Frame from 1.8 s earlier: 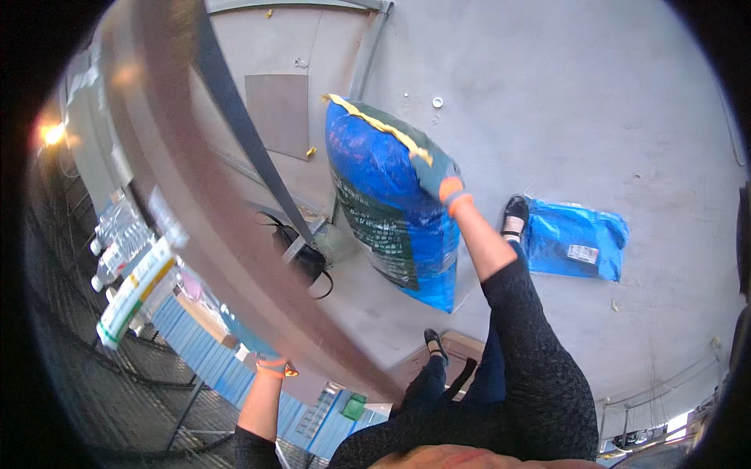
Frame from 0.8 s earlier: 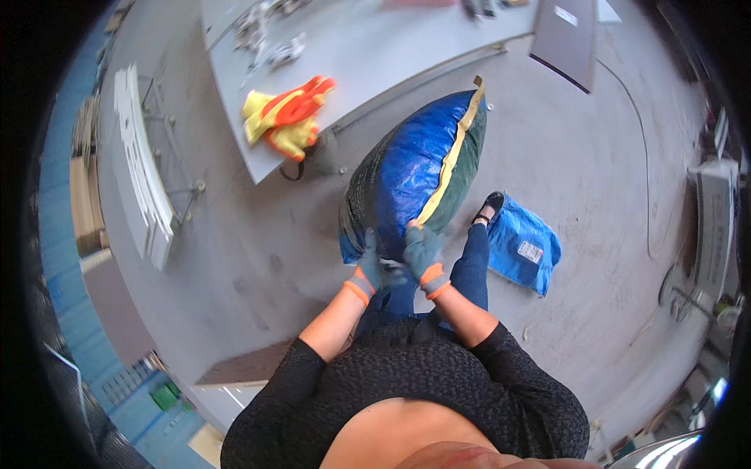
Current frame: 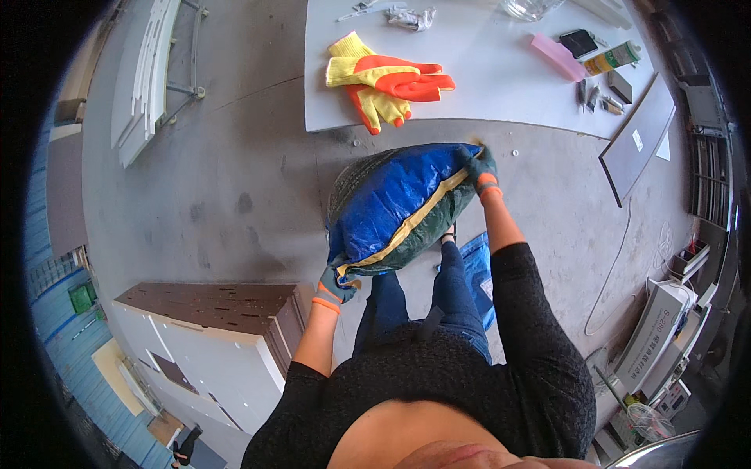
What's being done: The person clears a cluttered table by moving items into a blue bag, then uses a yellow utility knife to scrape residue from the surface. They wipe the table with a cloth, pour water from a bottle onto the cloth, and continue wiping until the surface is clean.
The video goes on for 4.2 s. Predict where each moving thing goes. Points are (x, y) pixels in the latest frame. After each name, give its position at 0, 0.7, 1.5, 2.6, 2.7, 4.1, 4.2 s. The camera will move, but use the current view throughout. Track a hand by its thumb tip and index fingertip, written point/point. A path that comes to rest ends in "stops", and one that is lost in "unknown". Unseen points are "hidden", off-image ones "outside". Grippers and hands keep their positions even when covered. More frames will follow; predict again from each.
blue and green woven sack with yellow seam: (399, 209) (399, 213) (408, 176) (386, 166) (382, 165) (400, 164) (400, 164)
left hand: (343, 255)/(347, 256) (325, 258)/(328, 234) (330, 177)/(336, 174) (296, 149)/(292, 164) (303, 147)/(298, 162) (296, 189)/(285, 196) (296, 188)/(284, 195)
right hand: (464, 147)/(479, 146) (490, 172)/(485, 179) (489, 141)/(483, 145) (483, 111)/(482, 115) (486, 116)/(486, 120) (568, 148)/(581, 147) (594, 159)/(613, 164)

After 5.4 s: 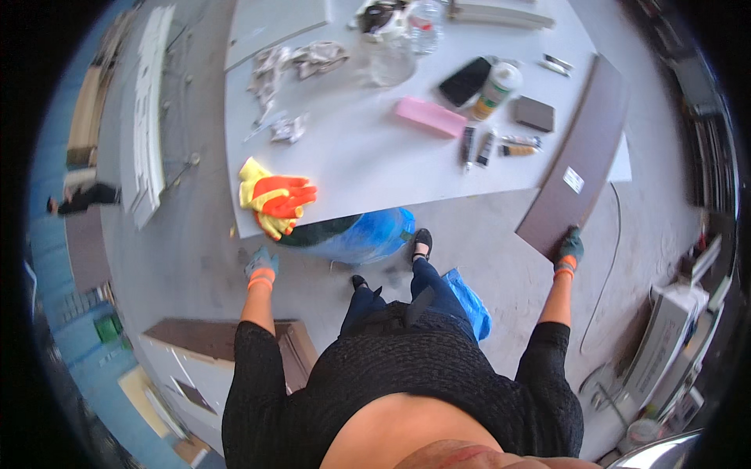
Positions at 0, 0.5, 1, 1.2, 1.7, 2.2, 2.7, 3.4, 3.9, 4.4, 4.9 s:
blue and green woven sack with yellow seam: (352, 234) (352, 234) (352, 234) (352, 234) (352, 234) (313, 193) (350, 224) stops
left hand: (279, 251)/(268, 245) (298, 265)/(292, 263) (293, 291)/(287, 289) (275, 278)/(271, 278) (248, 197)/(242, 189) (276, 158)/(271, 145) (294, 268)/(291, 258) (293, 276)/(291, 266) (293, 76)/(290, 65) outside (424, 11)/(444, 5)
right hand: (581, 226)/(572, 237) (583, 216)/(576, 220) (528, 185)/(548, 174) (411, 178)/(423, 159) (357, 170)/(363, 171) (362, 183)/(369, 183) (342, 180)/(351, 176) (325, 185)/(332, 176) (403, 174)/(407, 166) (403, 186)/(407, 171) (401, 191)/(403, 176)

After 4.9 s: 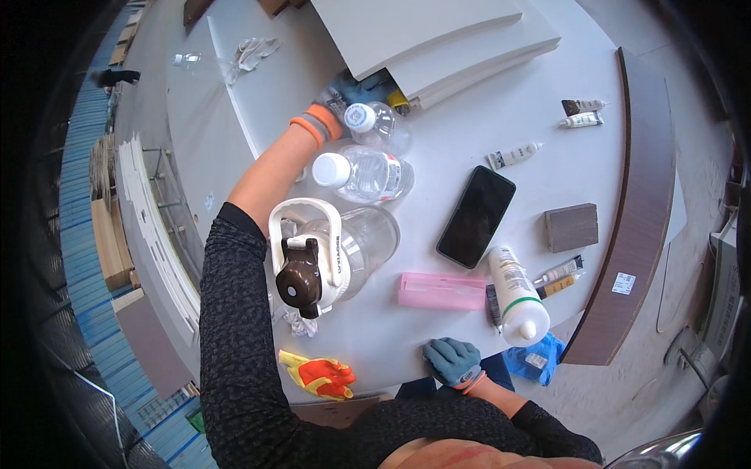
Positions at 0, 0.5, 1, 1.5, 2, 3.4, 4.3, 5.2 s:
blue and green woven sack with yellow seam: (402, 330) (402, 330) (402, 330) (402, 330) (402, 330) (402, 330) (402, 330) (336, 283)
yellow utility knife: (398, 101) (399, 104) (349, 78) (284, 131) (188, 390) (235, 399) (231, 369) (257, 354)
left hand: (365, 116)/(384, 93) (386, 126)/(394, 101) (386, 128)/(394, 102) (358, 84)/(358, 74) (181, 314)/(174, 306) (244, 371)/(251, 368) (248, 342)/(253, 341) (284, 299)/(285, 283)
right hand: (433, 357)/(430, 347) (434, 357)/(430, 346) (435, 359)/(431, 347) (439, 352)/(436, 341) (434, 344)/(431, 335) (260, 390)/(261, 380) (247, 365)/(254, 351) (270, 341)/(276, 339)

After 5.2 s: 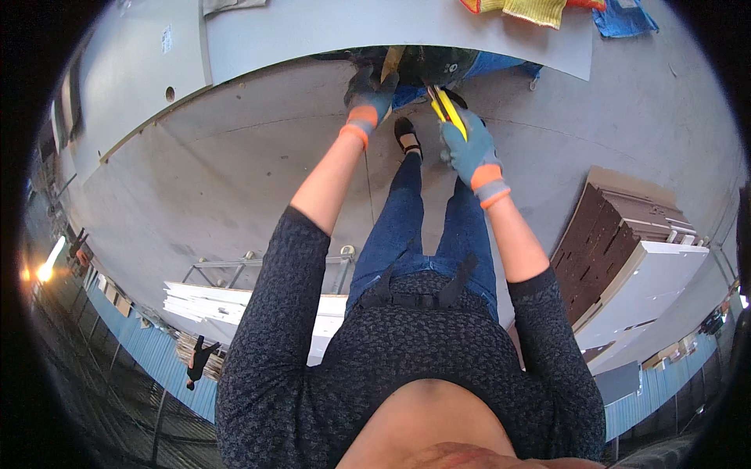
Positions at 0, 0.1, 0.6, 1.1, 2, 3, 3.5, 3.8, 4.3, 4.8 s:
blue and green woven sack with yellow seam: (428, 67) (428, 66) (429, 67) (426, 67) (439, 65) (428, 71) (423, 76) (418, 78) (407, 73) (407, 73)
yellow utility knife: (447, 113) (441, 97) (428, 79) (437, 74) (409, 74) (405, 130) (449, 153) (469, 91) outside hidden
left hand: (391, 75)/(372, 74) (399, 72)/(383, 70) (401, 71)/(393, 77) (401, 59)/(397, 49) (385, 75)/(393, 61) (393, 79)/(382, 81) (378, 75)/(371, 68) (387, 86)/(371, 76) outside outside
right hand: (442, 124)/(445, 122) (437, 109)/(445, 103) (422, 95)/(430, 90) (436, 99)/(442, 95) (400, 88)/(409, 74) (407, 145)/(410, 125) (449, 167)/(451, 158) (479, 113)/(470, 103) outside unknown

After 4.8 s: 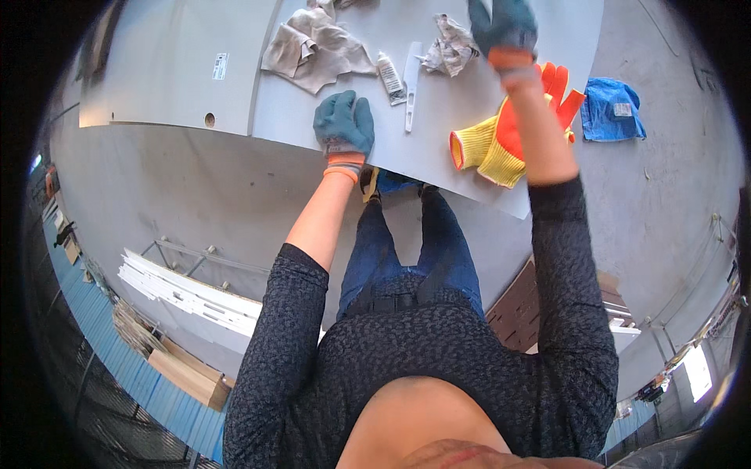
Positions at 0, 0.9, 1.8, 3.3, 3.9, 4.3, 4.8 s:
blue and green woven sack with yellow seam: (390, 183) (427, 170) (396, 170) (397, 172) (392, 185) (393, 177) (410, 162)
yellow utility knife: hidden hidden hidden hidden outside (497, 79) (386, 230)
left hand: (360, 105)/(349, 97) (384, 116)/(383, 106) (384, 187)/(385, 183) (394, 165)/(391, 150) (392, 183)/(392, 171) (389, 174)/(391, 162) (391, 151)/(390, 146)
right hand: (462, 14)/outside (399, 162)/(407, 154) (407, 170)/(414, 155) (425, 86)/(440, 79) outside (485, 89)/(485, 75) (391, 239)/(388, 236)

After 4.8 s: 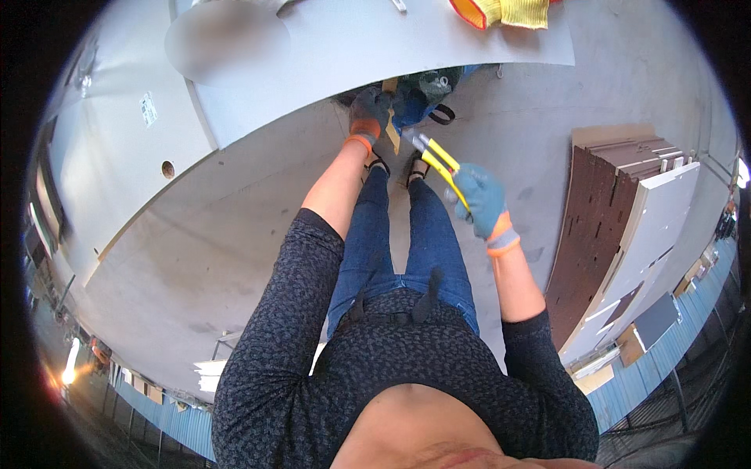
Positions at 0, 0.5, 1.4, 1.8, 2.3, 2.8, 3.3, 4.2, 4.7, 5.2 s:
blue and green woven sack with yellow seam: (413, 94) (413, 80) (415, 82) (405, 86) (413, 81) (400, 109) (411, 99) (400, 109) (408, 102) (421, 110)
yellow utility knife: (441, 164) (410, 73) (418, 78) (404, 75) (402, 86) (461, 118) hidden hidden hidden hidden
left hand: (387, 95)/(381, 93) (380, 91)/(375, 83) (396, 68)/(383, 56) (391, 77)/(381, 63) (393, 82)/(382, 72) (383, 108)/(377, 99) (386, 91)/(372, 79) (399, 107)/(392, 89) (374, 123)/(373, 121) (368, 167)/(369, 173)
right hand: (453, 170)/(447, 171) (409, 99)/(416, 92) (415, 98)/(423, 74) (401, 86)/(406, 66) (403, 103)/(405, 93) (482, 132)/(473, 105) outside (404, 108)/(406, 97) (397, 99)/(400, 88) (402, 107)/(405, 97)

